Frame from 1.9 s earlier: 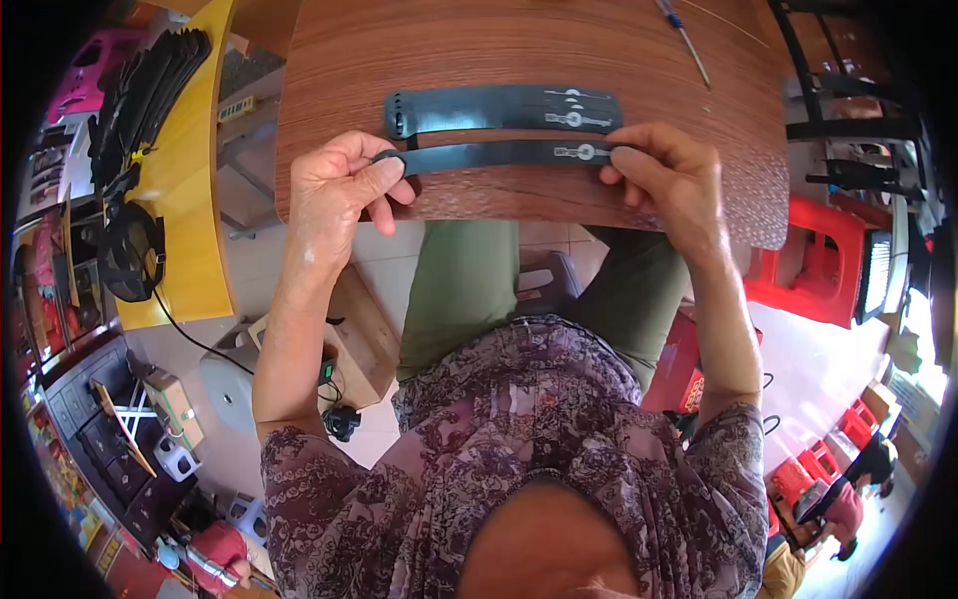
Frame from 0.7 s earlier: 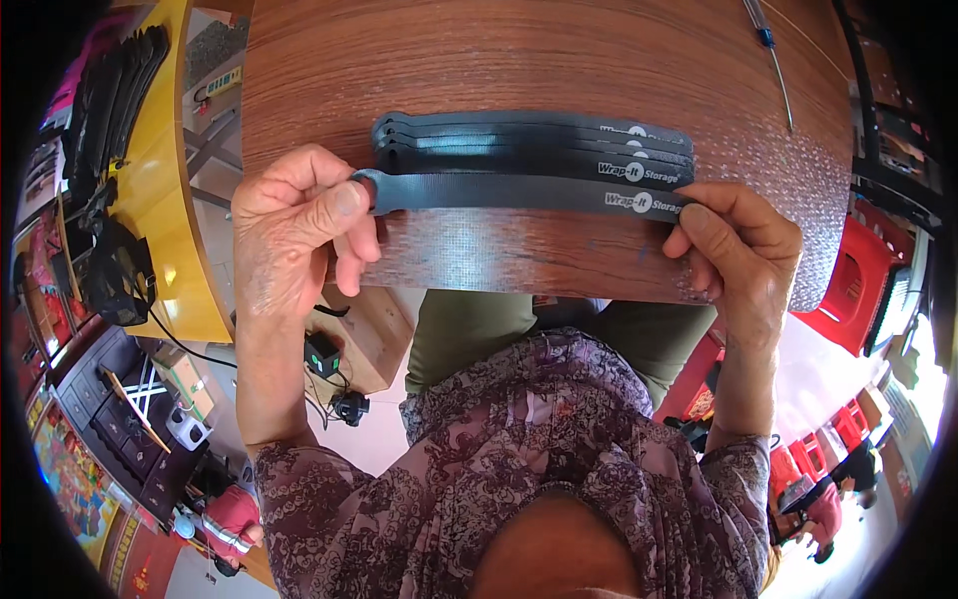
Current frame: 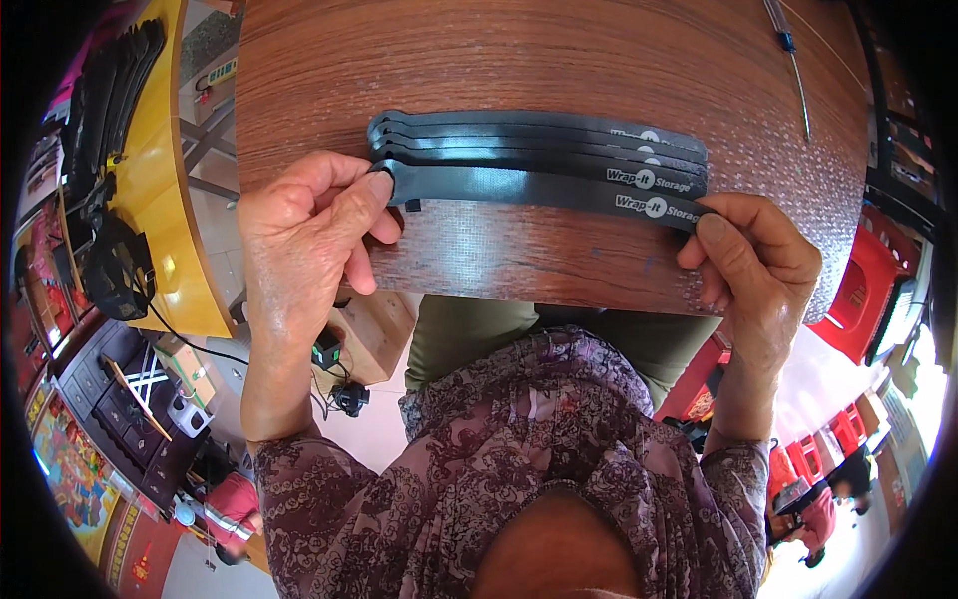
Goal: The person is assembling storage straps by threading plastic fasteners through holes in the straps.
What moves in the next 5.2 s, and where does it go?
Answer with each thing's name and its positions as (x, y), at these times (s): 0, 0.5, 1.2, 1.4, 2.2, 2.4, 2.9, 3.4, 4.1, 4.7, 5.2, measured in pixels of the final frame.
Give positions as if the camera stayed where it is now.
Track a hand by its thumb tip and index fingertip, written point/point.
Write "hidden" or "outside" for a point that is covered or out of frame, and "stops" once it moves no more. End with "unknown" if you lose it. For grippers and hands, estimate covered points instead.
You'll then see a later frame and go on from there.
grey Wrap-It strap: (536, 189) (533, 183) (535, 175) (528, 180) (534, 176) (534, 176) (542, 178) (532, 179) (529, 177) (531, 172) (532, 167)
left hand: (380, 180)/(384, 181) (365, 173)/(372, 177) (367, 166)/(370, 171) (364, 171)/(366, 174) (379, 173)/(383, 177) (379, 170)/(382, 178) (379, 170)/(383, 178) (362, 163)/(363, 175) (362, 165)/(363, 173) (370, 162)/(371, 174) (372, 160)/(376, 172)
right hand: (714, 220)/(702, 203) (700, 212)/(690, 201) (692, 199)/(687, 191) (692, 198)/(685, 194) unknown

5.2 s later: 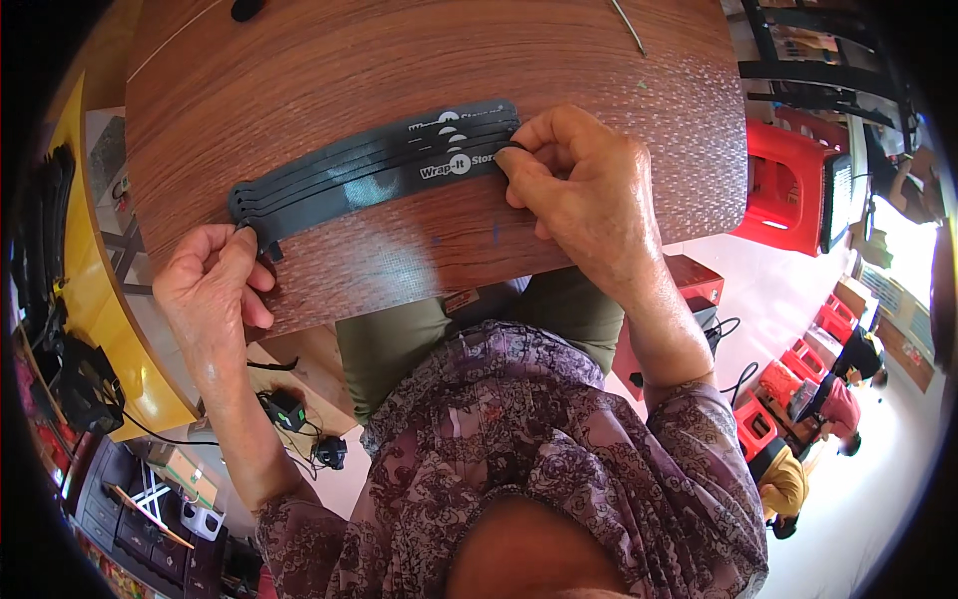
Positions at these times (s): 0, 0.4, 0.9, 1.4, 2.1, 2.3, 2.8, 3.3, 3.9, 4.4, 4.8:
small blue-handled screwdriver: (627, 24) (627, 24) (627, 24) (627, 24) (627, 24) (627, 24) (627, 24) (627, 24) (627, 24) (627, 24) outside
left hand: (243, 227)/(251, 235) (243, 226)/(251, 235) (242, 225)/(249, 234) (255, 223)/(262, 231) (250, 230)/(256, 236) (251, 229)/(258, 237) (248, 228)/(240, 239) (218, 261)/(196, 236) (283, 261)/(234, 195) outside outside
right hand: (515, 158)/(525, 152) (514, 159)/(527, 151) (511, 164)/(541, 138) (525, 154)/(545, 150) (520, 152)/(539, 151) (521, 152)/(541, 151) (525, 149)/(542, 145) (557, 159)/(568, 134) (493, 215)/(516, 128) (601, 166)/(610, 130) (613, 7)/(638, 3)

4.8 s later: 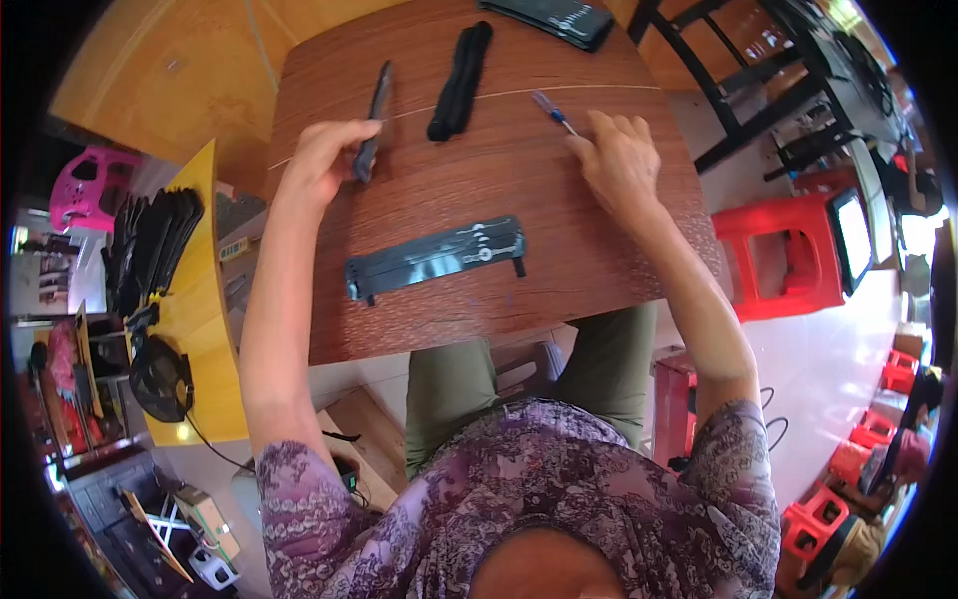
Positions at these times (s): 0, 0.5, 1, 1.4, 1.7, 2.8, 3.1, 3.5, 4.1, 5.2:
thin stack of grey straps: (373, 123) (384, 208) (477, 297) (431, 291) (416, 295) (387, 343) (393, 340) (404, 342) (385, 341) (403, 326)
small blue-handled screwdriver: (560, 120) (548, 126) (469, 400) (495, 379) (488, 360) (507, 366) (497, 379) (501, 368) (488, 370) (487, 360)
left hand: (374, 129)/(369, 139) (389, 228)/(410, 213) (507, 304)/(523, 298) (497, 300)/(477, 261) (485, 292)/(457, 259) (411, 322)/(432, 294) (401, 319)/(421, 289) (443, 335)/(446, 299) (425, 325)/(423, 298) (437, 328)/(437, 296)
right hand: (578, 141)/(595, 132) (555, 131)/(560, 126) (520, 388)/(488, 379) (509, 349)/(498, 331) (484, 353)/(481, 314) (510, 366)/(496, 338) (502, 377)/(484, 348) (509, 374)/(488, 344) (498, 375)/(477, 343) (500, 361)/(477, 342)

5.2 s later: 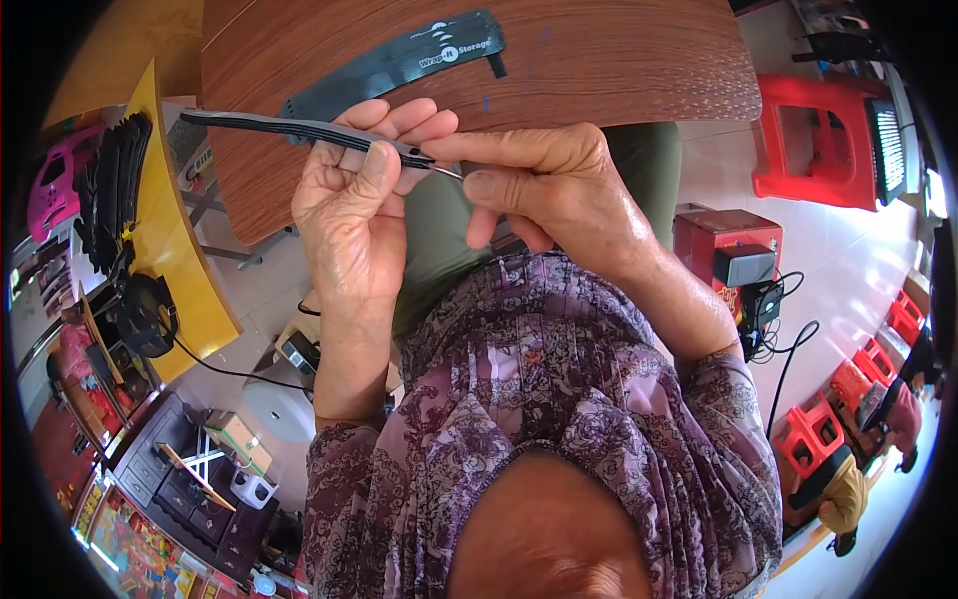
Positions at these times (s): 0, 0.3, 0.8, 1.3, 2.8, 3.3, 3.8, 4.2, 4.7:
thin stack of grey straps: (310, 130) (309, 126) (287, 135) (280, 133) (281, 114) (298, 108) (275, 115) (294, 101) (326, 82)
small blue-handled screwdriver: (457, 177) (457, 174) (452, 178) (445, 161) (432, 159) (425, 154) (424, 159) (420, 163) (414, 155)
left hand: (380, 137)/(382, 101) (381, 136)/(382, 103) (398, 144)/(374, 108) (379, 131)/(356, 96) (399, 153)/(368, 106) (386, 142)/(372, 111) (390, 149)/(364, 110) (392, 159)/(349, 106) (393, 153)/(333, 97)
right hand: (478, 179)/(444, 156) (477, 179)/(441, 155) (472, 188)/(436, 162) (456, 177)/(418, 132) (445, 175)/(405, 140) (435, 156)/(404, 136) (441, 158)/(400, 138) (430, 164)/(396, 143) (424, 166)/(396, 146)

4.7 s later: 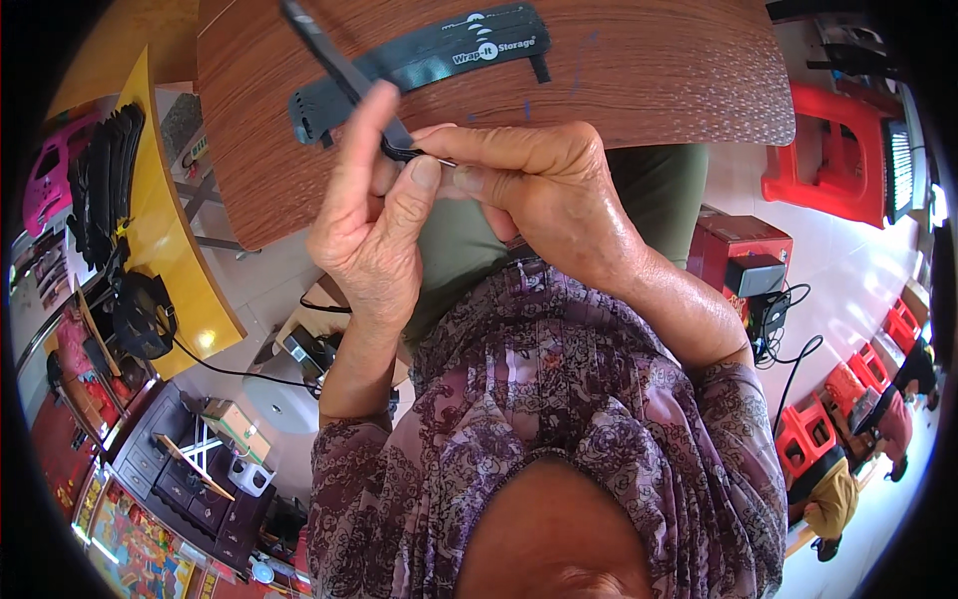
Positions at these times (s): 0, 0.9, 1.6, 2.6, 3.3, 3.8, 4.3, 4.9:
thin stack of grey straps: (347, 75) (345, 83) (346, 79) (386, 64) (421, 61) (385, 50) (453, 50) (477, 49)
small blue-handled screwdriver: (449, 163) (434, 159) (440, 152) (463, 158) (452, 142) (460, 151) (471, 181) (486, 186)
left hand: (425, 160)/(355, 92) (382, 180)/(375, 119) (416, 171)/(394, 107) (415, 192)/(361, 101) (388, 178)/(374, 96) (397, 167)/(316, 89) (393, 184)/(347, 102) (424, 178)/(445, 153)
right hand: (460, 176)/(429, 153) (443, 172)/(421, 147) (437, 167)/(452, 165) (428, 161)/(425, 171) (424, 161)/(423, 166) (418, 167)/(415, 152) (457, 178)/(443, 172) (476, 179)/(471, 176)

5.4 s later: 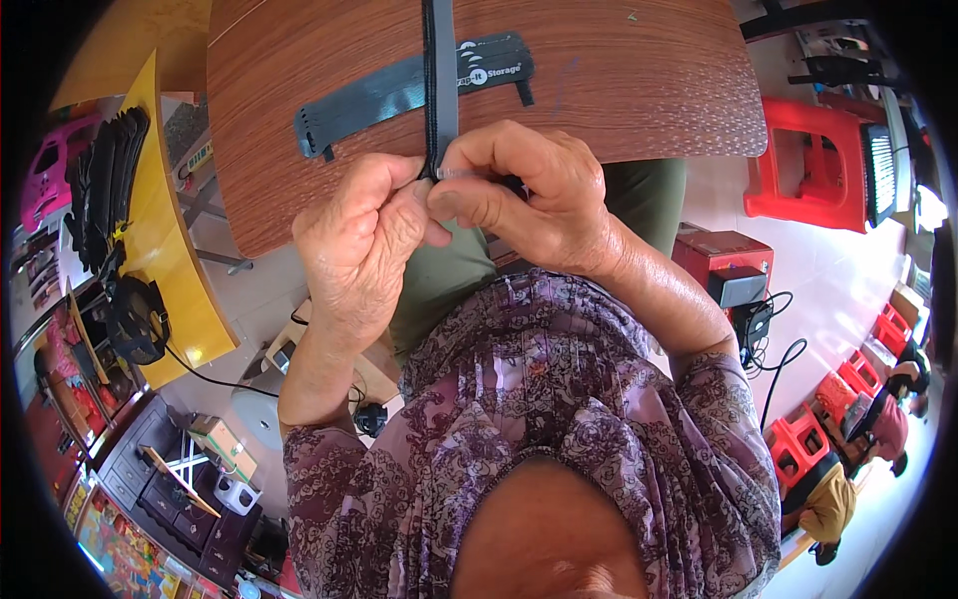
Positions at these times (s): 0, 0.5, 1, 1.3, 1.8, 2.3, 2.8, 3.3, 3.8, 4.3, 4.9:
thin stack of grey straps: (440, 72) (412, 79) (417, 62) (392, 64) (378, 81) (403, 39) (370, 21) (407, 38) (176, 145) outside (293, 6)
small blue-handled screwdriver: (486, 178) (491, 183) (468, 181) (468, 192) (473, 199) (505, 147) (455, 197) (475, 179) (572, 30) outside hidden
left hand: (420, 184)/(423, 176) (365, 198)/(375, 184) (402, 203)/(404, 190) (437, 200)/(408, 183) (359, 228)/(352, 214) (345, 190)/(337, 168) (408, 143)/(423, 101) (421, 159)/(433, 140) (162, 221)/(172, 213) (282, 3)/(302, 11) (291, 23)/(314, 16)
right hand: (446, 197)/(463, 175) (453, 199)/(464, 188) (451, 196)/(454, 172) (449, 205)/(453, 184) (493, 181)/(489, 171) (533, 143)/(521, 133) (481, 195)/(486, 175) (477, 188)/(487, 157) outside outside outside

